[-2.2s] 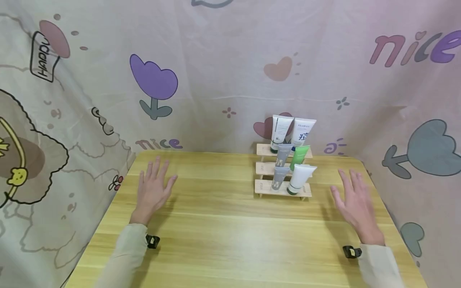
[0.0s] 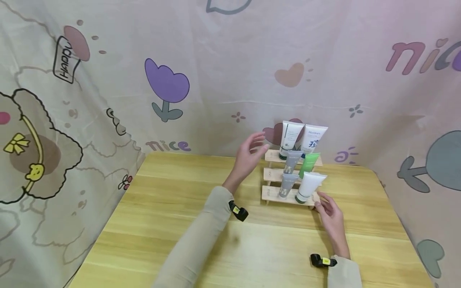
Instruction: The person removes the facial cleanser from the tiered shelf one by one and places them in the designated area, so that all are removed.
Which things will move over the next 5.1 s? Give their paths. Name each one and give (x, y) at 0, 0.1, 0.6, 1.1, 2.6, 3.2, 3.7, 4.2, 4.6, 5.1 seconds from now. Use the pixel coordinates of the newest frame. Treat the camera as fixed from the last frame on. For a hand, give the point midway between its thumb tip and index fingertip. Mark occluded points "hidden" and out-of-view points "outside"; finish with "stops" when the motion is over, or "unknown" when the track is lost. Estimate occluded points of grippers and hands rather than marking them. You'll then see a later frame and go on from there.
white tube with dark green cap: (289, 139) (289, 139) (289, 139) (290, 138) (279, 140) (268, 146) (257, 154) (250, 164) (250, 171) (251, 175)
left hand: (263, 139) (267, 136) (280, 130) (286, 131) (273, 138) (261, 143) (249, 149) (243, 159) (243, 166) (243, 171)

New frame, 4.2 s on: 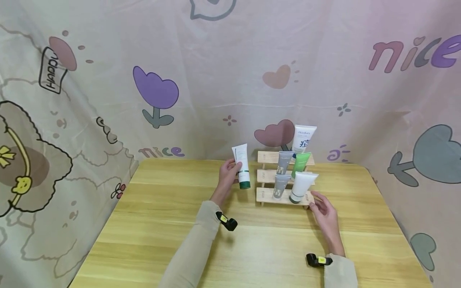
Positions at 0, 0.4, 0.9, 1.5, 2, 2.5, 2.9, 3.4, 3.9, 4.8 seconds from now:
white tube with dark green cap: (242, 166) (242, 173) (243, 177) stops
left hand: (235, 162) (236, 168) (237, 173) (240, 175) (237, 175) (235, 173) (234, 167) (245, 156) (263, 148) (289, 134)

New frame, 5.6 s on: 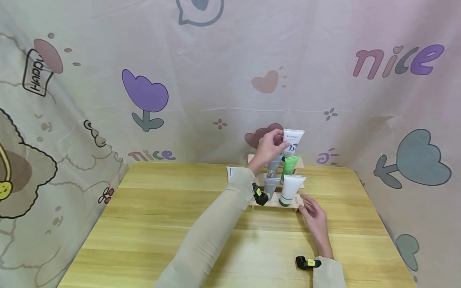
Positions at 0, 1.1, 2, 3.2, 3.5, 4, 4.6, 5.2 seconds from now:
white tube with blue band: (291, 145) (287, 143) (259, 134) (222, 178) (214, 184) (210, 182) (214, 184) (214, 184)
left hand: (285, 139) (281, 137) (252, 127) (212, 168) (204, 175) (202, 173) (209, 173) (207, 175)

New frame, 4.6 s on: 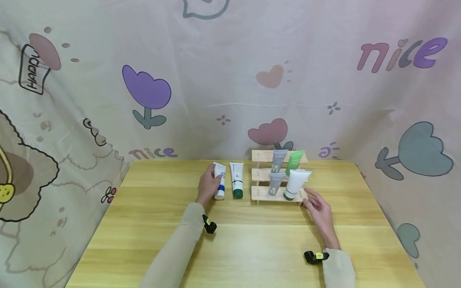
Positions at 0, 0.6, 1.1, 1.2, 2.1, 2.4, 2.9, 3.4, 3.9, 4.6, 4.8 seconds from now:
gray tube with white cap: (277, 162) (277, 162) (277, 162) (277, 162) (277, 162) (277, 162) (278, 162) (267, 161) (255, 160) (235, 169) (233, 172)
left hand: (213, 170) (211, 172) (213, 169) (217, 167) (262, 160) (270, 160) (274, 161) (263, 157) (249, 155) (228, 165) (226, 167)

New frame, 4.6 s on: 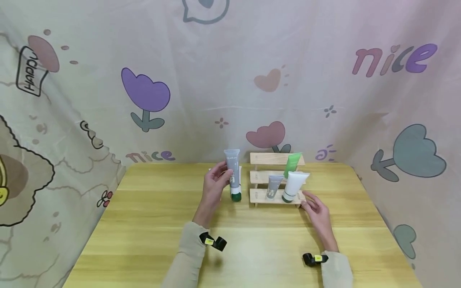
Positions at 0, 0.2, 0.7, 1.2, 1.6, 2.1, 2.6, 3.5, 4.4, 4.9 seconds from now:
gray tube with white cap: (233, 171) (231, 174) (221, 181) (207, 187) (197, 190) (199, 188) stops
left hand: (226, 167) (224, 169) (212, 176) (196, 183) (188, 190) (189, 187) (188, 183) (188, 183) (219, 171) (247, 162)

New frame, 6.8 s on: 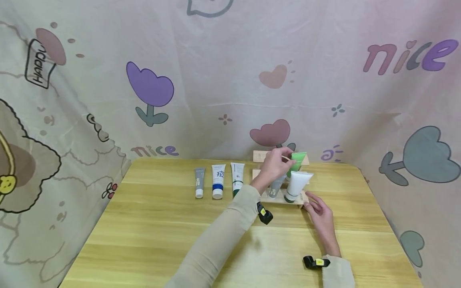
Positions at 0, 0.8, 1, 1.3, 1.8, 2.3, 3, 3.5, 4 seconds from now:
light green tube: (295, 164) (274, 151) (266, 151) (254, 159) (246, 169) (247, 189) (242, 212) (240, 226) (239, 225)
left hand: (293, 159) (268, 140) (261, 138) (249, 142) (241, 161) (241, 184) (235, 207) (235, 218) (232, 217)

